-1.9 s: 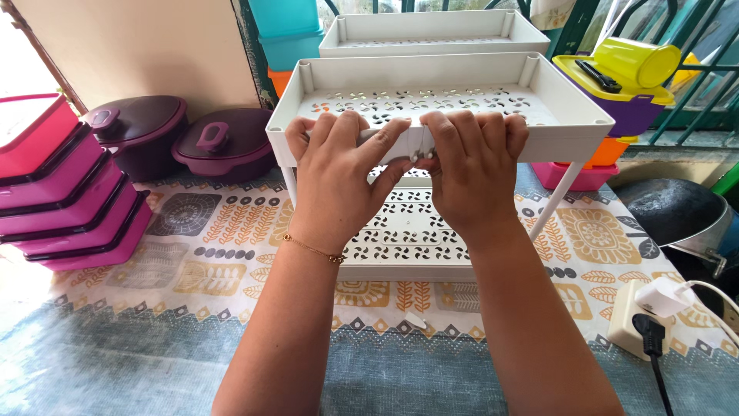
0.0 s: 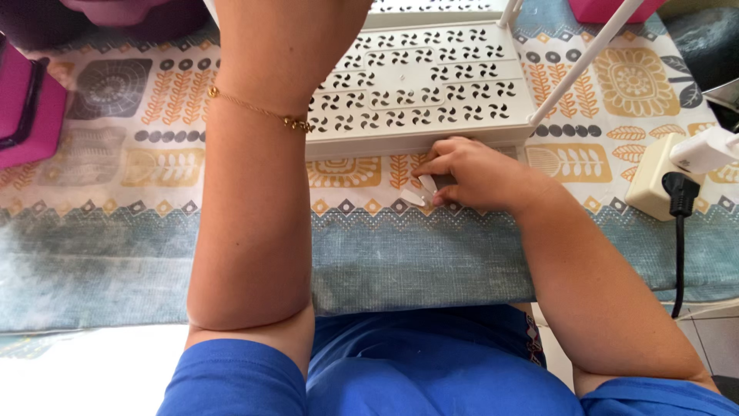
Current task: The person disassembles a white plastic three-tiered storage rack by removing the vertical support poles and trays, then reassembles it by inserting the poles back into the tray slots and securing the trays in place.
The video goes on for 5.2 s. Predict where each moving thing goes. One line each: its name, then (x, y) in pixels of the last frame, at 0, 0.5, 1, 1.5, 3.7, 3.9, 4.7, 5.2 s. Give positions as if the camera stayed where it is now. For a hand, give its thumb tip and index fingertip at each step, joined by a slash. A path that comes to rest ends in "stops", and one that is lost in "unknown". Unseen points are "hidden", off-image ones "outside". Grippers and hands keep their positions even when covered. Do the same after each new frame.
small white plastic hook: (412, 198) (412, 198) (412, 198) (412, 198) (412, 198) (412, 198) (492, 199) (579, 147)
small white plastic hook: outside outside outside outside (397, 198) (400, 204) hidden hidden
right hand: (435, 208)/(417, 172) (430, 146)/(428, 104) outside outside (390, 224)/(380, 188) (422, 179)/(397, 166) (505, 200)/(491, 187) (582, 157)/(580, 133)

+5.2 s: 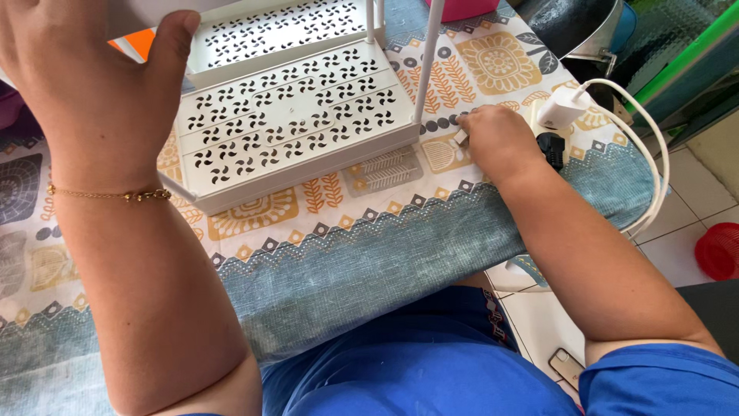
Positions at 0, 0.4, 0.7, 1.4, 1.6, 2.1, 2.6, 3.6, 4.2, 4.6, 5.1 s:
white perforated plastic tray: (173, 9) outside outside outside outside outside hidden outside outside outside outside
white rack base with support poles: (294, 121) (294, 121) (270, 126) (329, 127) (353, 103) outside outside outside outside outside outside
left hand: (174, 62)/(131, 37) (170, 48)/outside (140, 38)/outside outside outside (221, 11)/outside unknown
right hand: (468, 144)/(460, 123) (464, 105)/(456, 68) outside (434, 19)/(413, 4) outside unknown

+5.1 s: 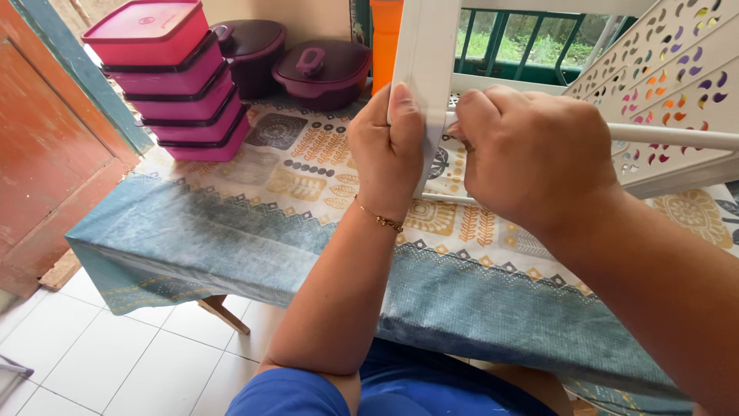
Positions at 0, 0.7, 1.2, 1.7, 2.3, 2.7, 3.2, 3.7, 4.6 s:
white perforated plastic tray: (424, 64) (428, 66) (426, 67) (427, 67) (427, 73) (432, 76) (420, 68) (418, 93) (408, 153)
white rack base with support poles: (664, 92) (640, 94) (635, 88) (639, 79) (633, 98) (624, 84) (631, 97) (616, 152) (578, 200)
left hand: (401, 89)/(414, 112) (407, 94)/(413, 124) (407, 95)/(413, 120) (406, 91)/(413, 117) (405, 95)/(412, 120) (406, 95)/(417, 121) (394, 107)/(408, 123) (402, 151)/(414, 147) (390, 156)/(399, 168)
right hand: (463, 124)/(475, 126) (468, 127)/(481, 133) (460, 126)/(476, 136) (474, 129)/(479, 142) (461, 140)/(468, 134) (471, 138)/(473, 141) (460, 155)/(472, 151) (448, 234)/(452, 231) (414, 280)/(409, 275)

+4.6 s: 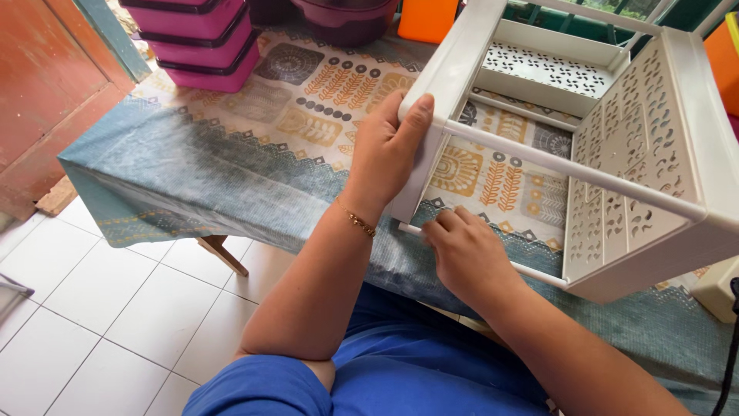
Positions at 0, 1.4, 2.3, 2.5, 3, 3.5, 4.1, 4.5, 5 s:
white perforated plastic tray: (445, 98) (463, 82) (458, 80) (460, 84) (458, 25) (452, 14) (438, 47) (442, 52) (458, 45)
white rack base with support poles: (635, 168) (656, 149) (653, 143) (651, 143) (705, 80) (715, 77) (706, 122) outside outside
left hand: (425, 100)/(431, 117) (423, 104)/(431, 127) (415, 96)/(425, 120) (415, 97)/(429, 116) (391, 123)/(414, 115) (386, 154)/(401, 142) (388, 205)/(394, 196) (392, 200)/(399, 183) outside
right hand: (431, 241)/(426, 236) (452, 146)/(461, 152) (462, 160)/(471, 165) (459, 161)/(469, 165) (450, 180)/(454, 174) (439, 199)/(433, 176) (430, 228)/(425, 220) (450, 204)/(452, 197) outside

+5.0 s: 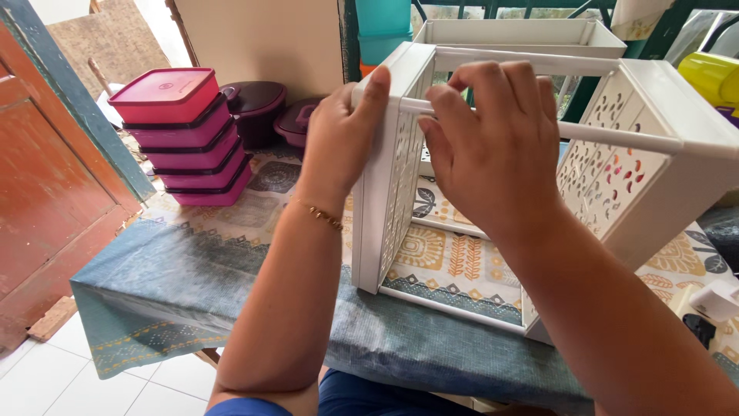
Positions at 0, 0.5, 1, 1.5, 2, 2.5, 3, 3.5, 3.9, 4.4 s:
white perforated plastic tray: (393, 168) (404, 155) (409, 141) (408, 137) (407, 140) (407, 139) (405, 140) (406, 147) (406, 141) (406, 140)
white rack base with support poles: (618, 185) (611, 153) (605, 126) (604, 132) (603, 131) (594, 140) (585, 157) (594, 139) (597, 139) (579, 161)
left hand: (384, 69)/(378, 107) (392, 65)/(394, 94) (393, 58)/(398, 85) (387, 58)/(391, 93) stops
right hand: (425, 124)/(439, 103) (425, 88)/(446, 92) (428, 77)/(441, 84) (419, 82)/(433, 87) (423, 79)/(432, 90) (425, 79)/(427, 91) (419, 75)/(436, 100) (421, 89)/(428, 87) (437, 90)/(428, 95) (415, 79)/(434, 107)

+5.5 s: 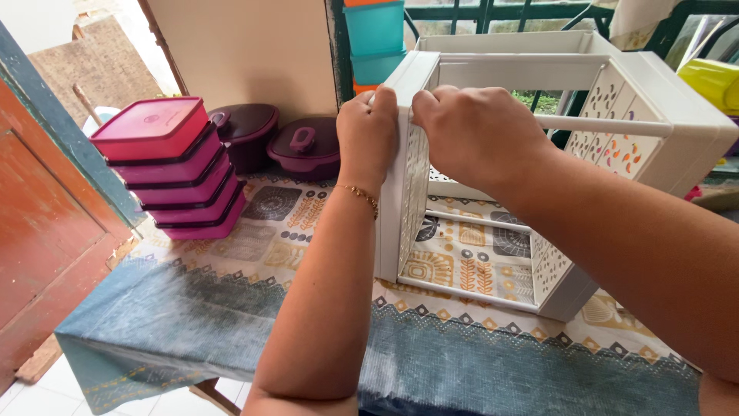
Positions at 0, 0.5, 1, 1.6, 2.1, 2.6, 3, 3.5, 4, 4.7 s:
white perforated plastic tray: (404, 173) (404, 172) (400, 170) (388, 157) (391, 216) (398, 217) (402, 205) (383, 225) (368, 213) (282, 240)
white rack base with support poles: (618, 162) (613, 177) (621, 176) (619, 203) (580, 261) (573, 255) (574, 249) (584, 257) (591, 257) (584, 260)
left hand: (383, 87)/(389, 118) (380, 87)/(387, 117) (367, 97)/(379, 127) (355, 219)/(368, 223) (363, 222)/(364, 234) (378, 227)/(377, 225) (373, 208)/(380, 215) (336, 219)/(349, 224) (316, 221)/(328, 229) (311, 295)/(299, 312)
right hand: (428, 121)/(432, 117) (430, 128)/(427, 140) (457, 139)/(476, 144) (443, 286)/(454, 281) (425, 350)/(428, 345) (415, 324)/(416, 313) (398, 269)/(409, 249) (415, 265)/(440, 270) stops

